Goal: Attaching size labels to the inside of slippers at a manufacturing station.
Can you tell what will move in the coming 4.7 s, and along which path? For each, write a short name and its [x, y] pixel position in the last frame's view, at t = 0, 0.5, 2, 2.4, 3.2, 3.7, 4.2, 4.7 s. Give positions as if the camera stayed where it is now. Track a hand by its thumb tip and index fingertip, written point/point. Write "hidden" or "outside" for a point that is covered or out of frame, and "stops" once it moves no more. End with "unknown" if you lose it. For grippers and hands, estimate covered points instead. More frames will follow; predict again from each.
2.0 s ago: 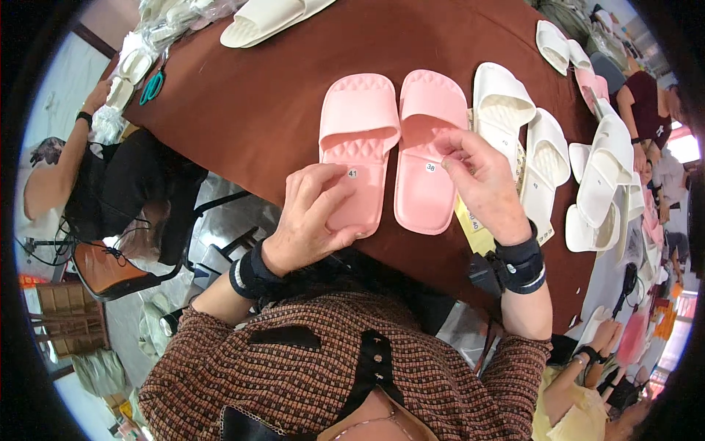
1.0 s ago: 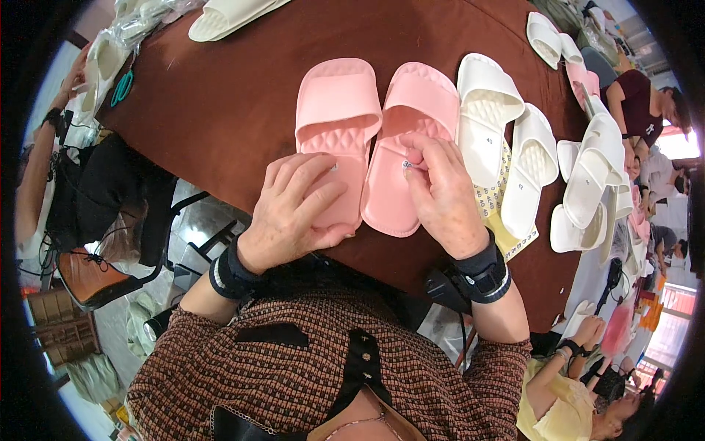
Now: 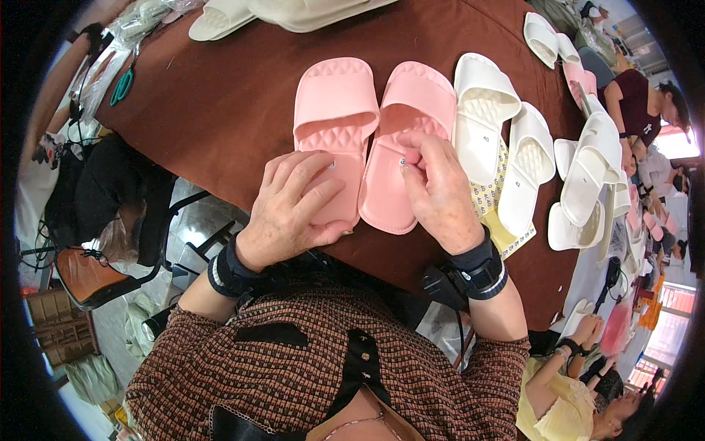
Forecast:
round size 38 sticker: [403, 162] [403, 163] [404, 164] [403, 164] [404, 164] [406, 166] [417, 190] [410, 185]
left hand: [341, 223]/[335, 183] [342, 223]/[334, 184] [343, 223]/[335, 183] [343, 223]/[335, 184] [343, 221]/[335, 182] [344, 219]/[340, 181] [346, 230]/[381, 214] [347, 229]/[379, 212]
right hand: [411, 169]/[405, 144] [415, 161]/[405, 134] [415, 160]/[411, 139] [412, 164]/[403, 136] [414, 163]/[410, 142] [417, 168]/[413, 151] [424, 181]/[422, 167] [418, 183]/[415, 168]

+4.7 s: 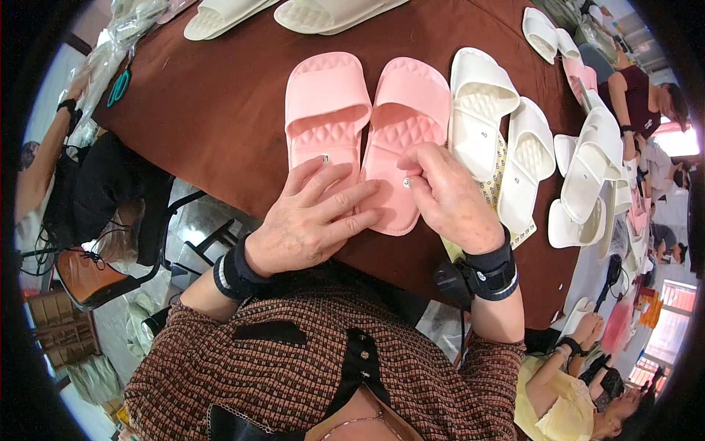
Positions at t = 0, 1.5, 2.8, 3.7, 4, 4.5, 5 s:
pink slipper: [326, 133] [326, 133] [326, 133] [326, 133] [326, 133] [326, 133] [345, 110]
round size 38 sticker: [407, 182] hidden [414, 186] [415, 184] [417, 198] stops
left hand: [343, 227]/[375, 209] [342, 227]/[376, 208] [338, 223]/[377, 207] [341, 221]/[373, 204] [339, 220]/[373, 203] [335, 222]/[365, 206] [339, 197]/[339, 141]
right hand: [414, 179]/[411, 164] [432, 189]/[424, 187] [422, 182]/[430, 175] [421, 173]/[428, 165] [427, 163]/[431, 154] [428, 131]/[447, 93] [442, 141]/[461, 94]

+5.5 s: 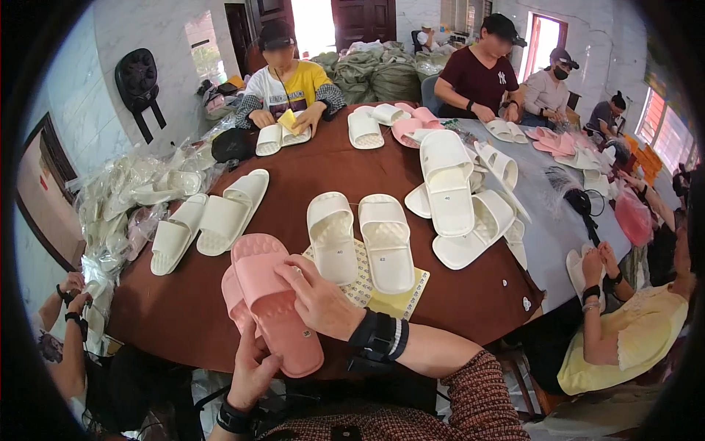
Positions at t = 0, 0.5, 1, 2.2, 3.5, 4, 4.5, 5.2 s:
pink slipper: [235, 298] [234, 291] [234, 291] [247, 307] [230, 290] [226, 289] [230, 276] [400, 175]
pink slipper: [275, 303] [272, 303] [290, 290] [289, 278] [271, 285] [270, 287] [276, 288] [398, 174]
left hand: [279, 357]/[254, 311] [240, 351]/[243, 310] [224, 325]/[220, 311] [246, 312]/[219, 279] [195, 301]/[194, 286] [201, 299]/[196, 284] [184, 279]/[183, 259] [209, 284]/[206, 265]
right hand: [297, 296]/[279, 264] [298, 270]/[300, 242] [327, 247]/[317, 246] [334, 241]/[328, 233] [305, 270]/[300, 270] [303, 278]/[299, 271] [303, 284]/[289, 275] [405, 182]/[413, 166]

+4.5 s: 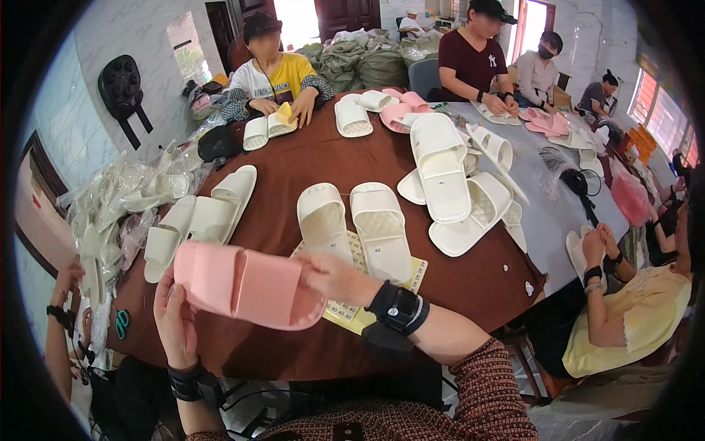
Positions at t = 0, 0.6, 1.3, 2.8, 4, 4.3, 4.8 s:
pink slipper: [220, 280] [405, 154] stops
pink slipper: [268, 289] [414, 144] stops
white size 45 slipper: hidden [193, 255] [187, 263] [233, 280] [241, 308] [247, 315] [247, 315]
white size 45 slipper: hidden [216, 230] [223, 247] [278, 287] [342, 281] [333, 298] [317, 318]
left hand: [175, 286]/[173, 265] [202, 288]/[198, 269] [212, 272]/[194, 248] [224, 279]/[203, 255] [214, 312]/[207, 273] [230, 312]/[227, 280] [310, 372]/[298, 334]
right hand: [297, 282]/[282, 273] [397, 169]/[404, 151] [365, 194]/[356, 190] [323, 259]/[316, 254] [351, 203]/[342, 199] [330, 224]/[326, 223] [307, 256]/[302, 236]

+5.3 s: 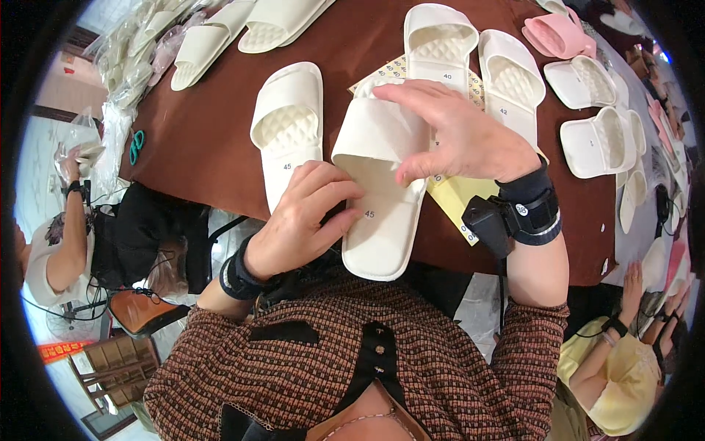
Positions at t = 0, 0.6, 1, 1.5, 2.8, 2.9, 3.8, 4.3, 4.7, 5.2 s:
white size 45 slipper: [381, 176] [366, 159] stops
round size 45 sticker: [369, 214] [369, 214] [361, 191] hidden [368, 196] [370, 197] [374, 203] stops
left hand: [352, 219]/[358, 193] [345, 191]/[350, 174] [349, 192]/[347, 185] [348, 196]/[343, 191] [357, 189]/[357, 175] [358, 194]/[358, 178] [360, 189]/[358, 180] [364, 196]/[359, 177] [321, 176]/[320, 168] [281, 155]/[279, 150]
right hand: [399, 164]/[384, 91] [372, 135]/[373, 78] [374, 136]/[372, 81] [377, 134]/[374, 81] [377, 135]/[373, 86] [376, 135]/[375, 86] [377, 134]/[375, 86] [377, 134]/[375, 88] [376, 139]/[376, 90] [379, 138]/[382, 91]

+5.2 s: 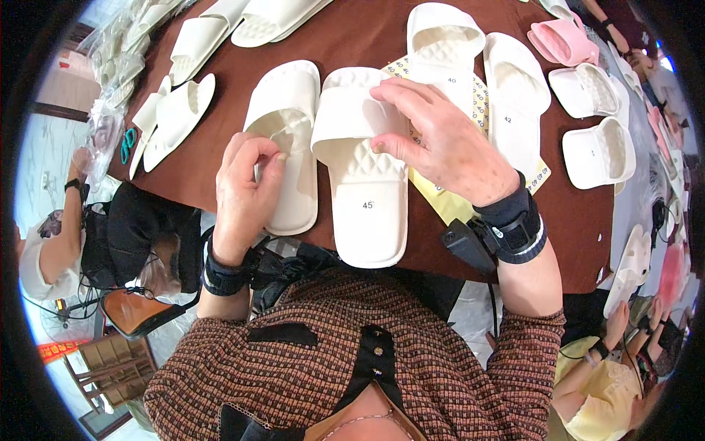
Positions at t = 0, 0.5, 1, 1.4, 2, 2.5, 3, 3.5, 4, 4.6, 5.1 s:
white size 45 slipper: [284, 146] [289, 147] [299, 153] [302, 181] [298, 175] [282, 181] [210, 116] [265, 65] [339, 80] [260, 58] [252, 47]
white size 45 slipper: [361, 165] [364, 162] [372, 157] [379, 168] [377, 166] [387, 196] [445, 160] [431, 160] [405, 183] [351, 146] [329, 140]
left hand: [274, 158]/[272, 152] [251, 147]/[236, 127] [261, 155]/[253, 132] [269, 192]/[259, 174] [278, 228]/[282, 236] [251, 229]/[273, 213] [232, 205]/[243, 174] [311, 193]/[312, 156] [358, 210]/[364, 178] [337, 196]/[340, 156] [295, 179]/[300, 144]
right hand: [379, 143]/[383, 93] [383, 148]/[383, 94] [394, 148]/[392, 93] [391, 160]/[384, 100] [366, 153]/[371, 85] [394, 175]/[415, 113] [517, 163]/[515, 160] [513, 212]/[499, 208] [464, 239]/[439, 214] [420, 210]/[387, 172] [443, 247]/[454, 173]

